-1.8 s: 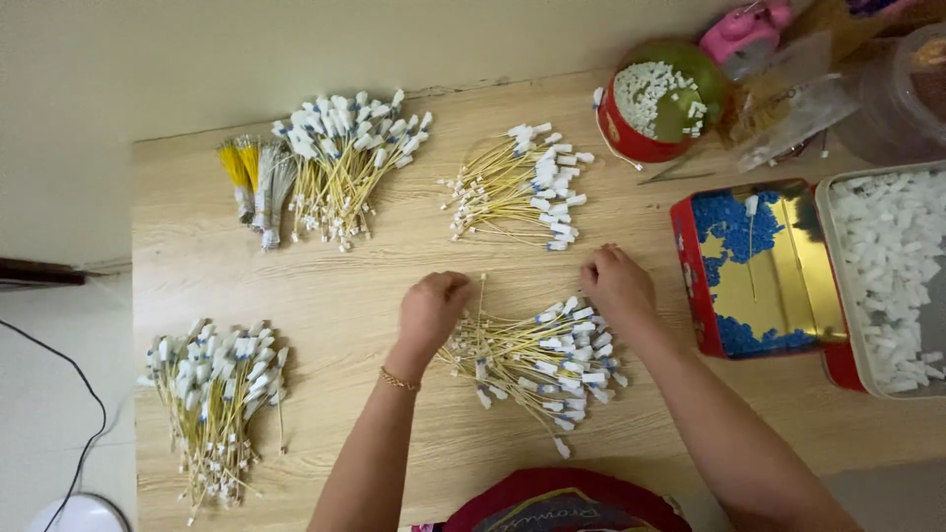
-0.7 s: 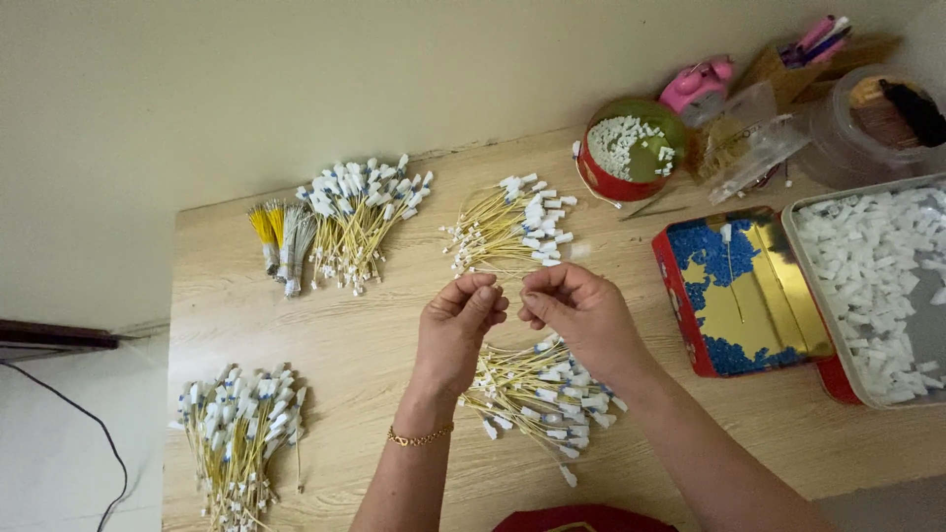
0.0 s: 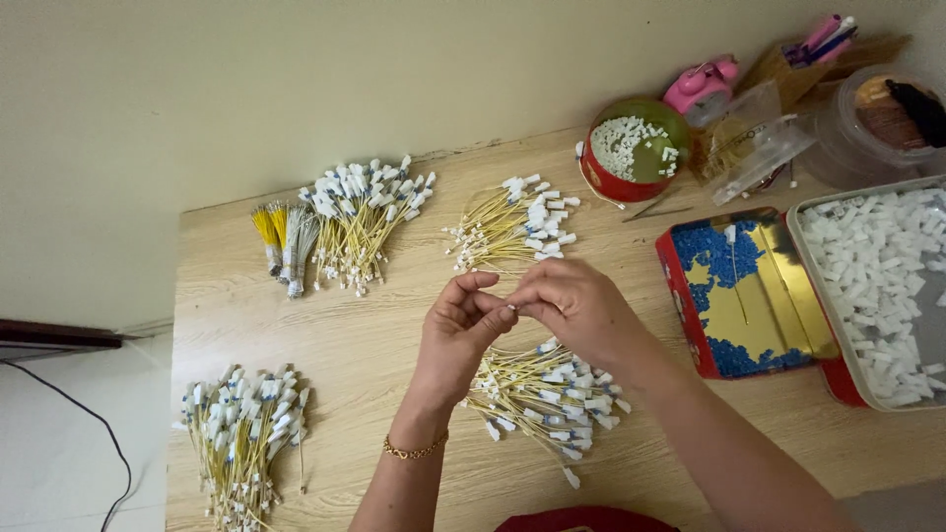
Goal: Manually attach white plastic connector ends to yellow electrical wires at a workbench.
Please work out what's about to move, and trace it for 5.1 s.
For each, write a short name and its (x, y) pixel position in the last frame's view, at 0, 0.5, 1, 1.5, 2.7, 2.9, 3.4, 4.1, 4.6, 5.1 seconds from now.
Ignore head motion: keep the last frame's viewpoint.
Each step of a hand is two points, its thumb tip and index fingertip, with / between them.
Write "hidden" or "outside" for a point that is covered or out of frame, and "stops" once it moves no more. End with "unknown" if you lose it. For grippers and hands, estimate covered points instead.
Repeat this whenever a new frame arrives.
yellow wire with white connectors: hidden hidden hidden hidden (511, 323) (525, 308) (542, 287) (522, 322) (522, 330) (519, 333)
left hand: (513, 312)/(495, 278) (507, 313)/(490, 274) (504, 312)/(493, 272) (479, 322)/(483, 306) (499, 323)/(498, 309) (501, 321)/(502, 310) (505, 321)/(503, 307) (518, 329)/(501, 304) stops
right hand: (519, 307)/(515, 309) (520, 313)/(514, 312) (516, 315)/(509, 312) (615, 314)/(601, 291) (567, 318)/(578, 302) (547, 326)/(548, 317) (534, 323)/(531, 315) (527, 320)/(529, 320) (523, 335)/(525, 335) (530, 341)/(525, 335)

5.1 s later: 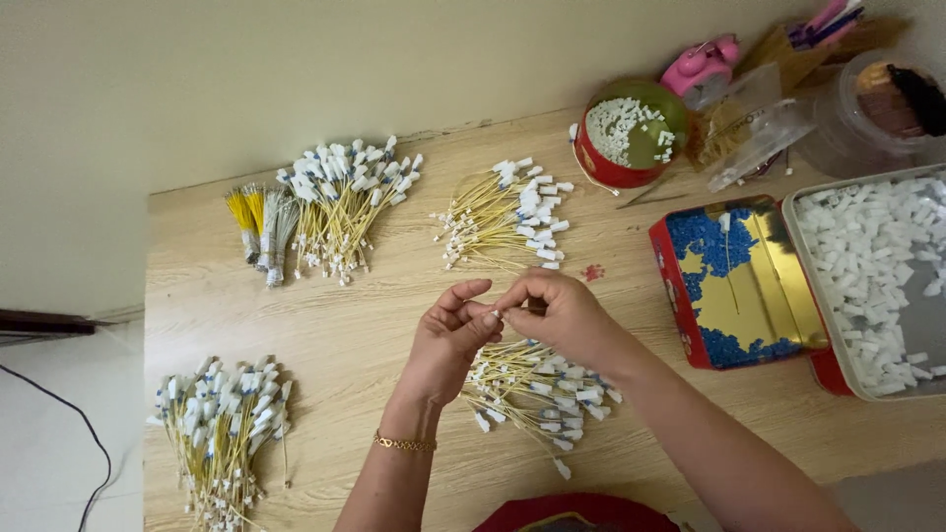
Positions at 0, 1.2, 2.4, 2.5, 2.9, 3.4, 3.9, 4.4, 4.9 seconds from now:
yellow wire with white connectors: hidden hidden (500, 343) (499, 332) (495, 318) stops
left hand: (495, 316)/(485, 283) (476, 349)/(482, 339) (479, 310)/(482, 307) (490, 312)/(493, 309) (484, 317)/(477, 296) stops
right hand: (509, 322)/(504, 316) (593, 285)/(601, 279) (548, 306)/(545, 296) (531, 315)/(526, 306) (503, 323)/(499, 318) (506, 323)/(502, 319) (506, 329)/(503, 320) (506, 335)/(505, 324) (506, 334)/(501, 330)

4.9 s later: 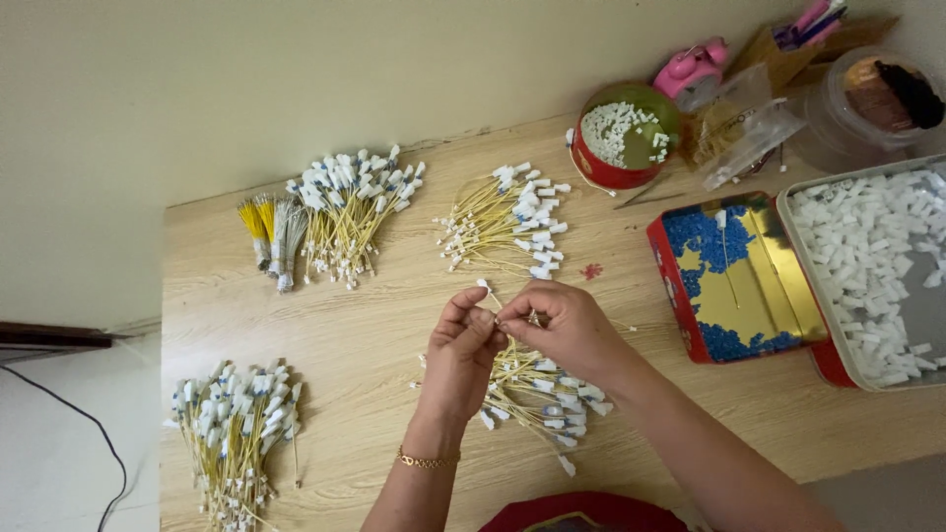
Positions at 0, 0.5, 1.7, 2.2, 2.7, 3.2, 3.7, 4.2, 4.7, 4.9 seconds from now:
yellow wire with white connectors: (498, 321) (500, 314) (492, 289) (490, 252) hidden hidden hidden hidden hidden hidden
yellow wire with white connectors: (497, 300) (495, 302) hidden (503, 322) (503, 322) (518, 326) (524, 334) (480, 321) (501, 282) (503, 279)
left hand: (486, 312)/(483, 291) (490, 307)/(482, 283) (491, 297)/(491, 272) (451, 264)/(452, 247) (524, 376)/(498, 368) (504, 373)/(494, 373) (498, 370)/(494, 365) (472, 327)/(475, 312) (467, 307)/(471, 299) (473, 309)/(471, 294)
right hand: (508, 329)/(503, 325) (510, 322)/(508, 316) (505, 302)/(506, 300) (621, 295)/(614, 281) (621, 317)/(622, 311) (616, 289)/(602, 272) (604, 287)/(602, 280) (589, 278)/(595, 277) (530, 315)/(518, 310) (522, 315)/(510, 306)

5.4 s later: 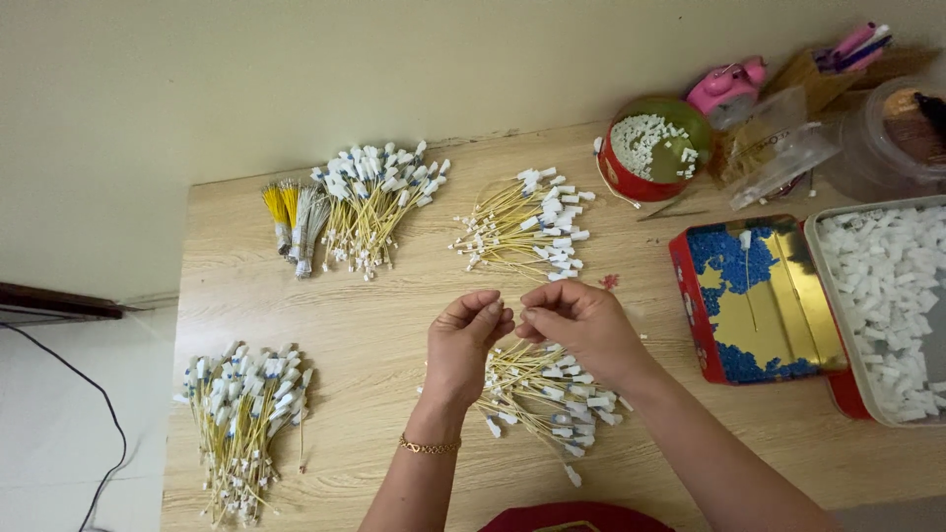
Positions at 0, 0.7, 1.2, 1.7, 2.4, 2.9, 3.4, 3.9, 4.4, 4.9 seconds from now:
yellow wire with white connectors: (525, 288) (515, 305) (518, 311) (525, 310) (522, 264) hidden hidden hidden hidden hidden
yellow wire with white connectors: (615, 334) (615, 334) (615, 334) (615, 334) (615, 334) (615, 334) (615, 334) (615, 334) (615, 334) (597, 316)
left hand: (495, 307)/(495, 296) (503, 308)/(491, 290) (506, 311)/(496, 287) (516, 311)/(504, 278) (513, 274)/(505, 244) (486, 296)/(486, 279) (487, 390)/(482, 368) (494, 398)/(488, 380) (586, 351)/(587, 343) (647, 329)/(644, 332)
right hand: (527, 318)/(524, 304) (522, 305)/(523, 307) (518, 314)/(516, 312) (528, 313)/(524, 310) (536, 271)/(530, 263) (632, 302)/(636, 295) (641, 306)/(637, 297) (630, 305)/(637, 305) (678, 317)/(672, 316) (729, 337)/(729, 324)

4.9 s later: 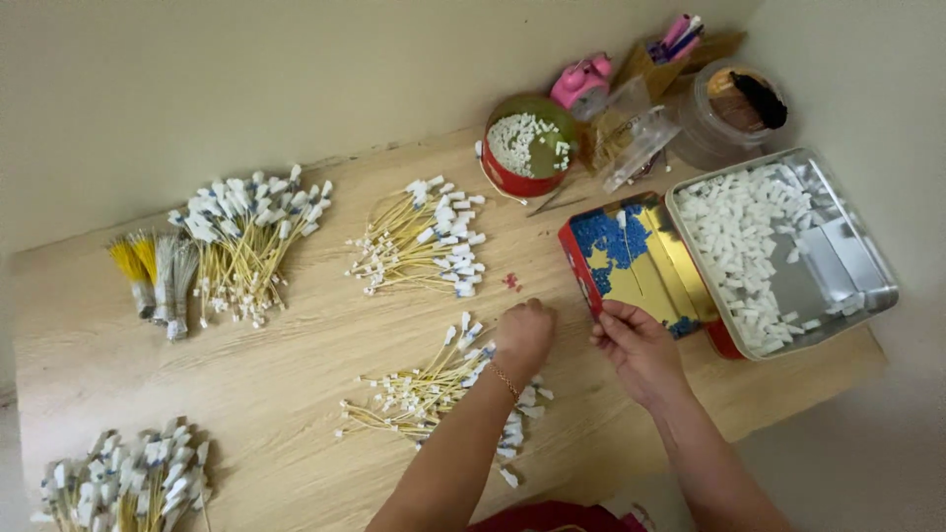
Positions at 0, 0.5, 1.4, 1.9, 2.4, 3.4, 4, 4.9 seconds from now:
yellow wire with white connectors: (489, 327) (452, 310) (428, 323) (428, 321) (430, 325) (415, 312) (413, 292) hidden
left hand: (543, 324)/(542, 327) (439, 303)/(433, 289) (419, 327)/(406, 300) (420, 326)/(407, 299) (426, 329)/(413, 302) (406, 322)/(399, 288) (364, 310)/(353, 286) (402, 407)/(398, 399)
right hand: (605, 318)/(604, 306) (483, 303)/(483, 284) (435, 327)/(428, 324) (432, 326)/(427, 320) (433, 325)/(426, 315) (422, 325)/(416, 320) (541, 307)/(533, 298) (525, 308)/(529, 304)

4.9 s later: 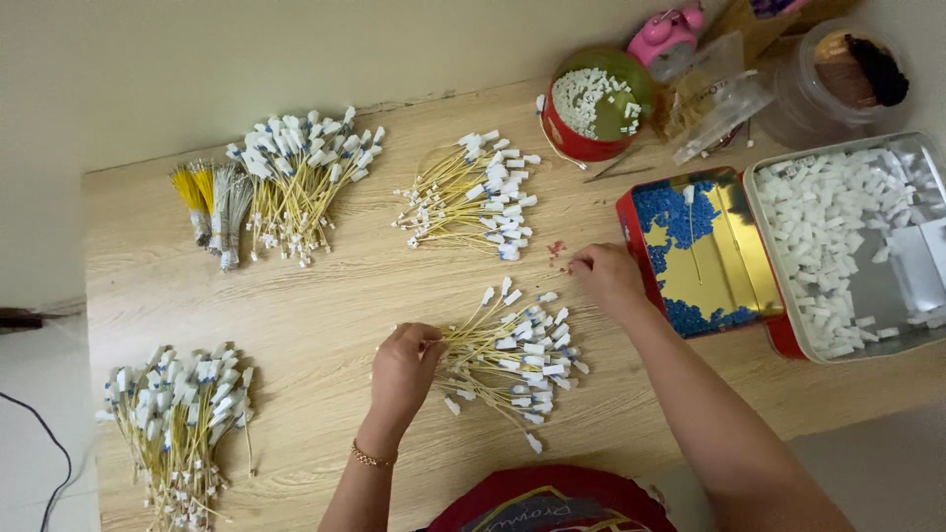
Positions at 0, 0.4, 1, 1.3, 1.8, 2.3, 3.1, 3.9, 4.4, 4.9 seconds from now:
yellow wire with white connectors: (455, 337) (458, 321) (462, 272) (466, 275) (468, 289) (469, 293) (460, 230) hidden hidden hidden
yellow wire with white connectors: hidden hidden hidden hidden hidden hidden hidden hidden (459, 323) (472, 301)
left hand: (444, 348)/(441, 340) (445, 323)/(439, 315) (437, 281)/(438, 275) (455, 283)/(447, 272) (462, 294)/(445, 270) (461, 294)/(443, 261) (428, 236)/(418, 223) (447, 329)/(445, 323) (447, 324)/(441, 318) (461, 310)/(451, 301)
right hand: (574, 265)/(578, 262) (568, 259)/(575, 255) (473, 292)/(466, 280) (464, 276)/(464, 276) (468, 293)/(464, 283) (486, 300)/(476, 300) (588, 234)/(581, 232) (564, 284)/(568, 271) (555, 274)/(568, 273) (520, 278)/(509, 279)

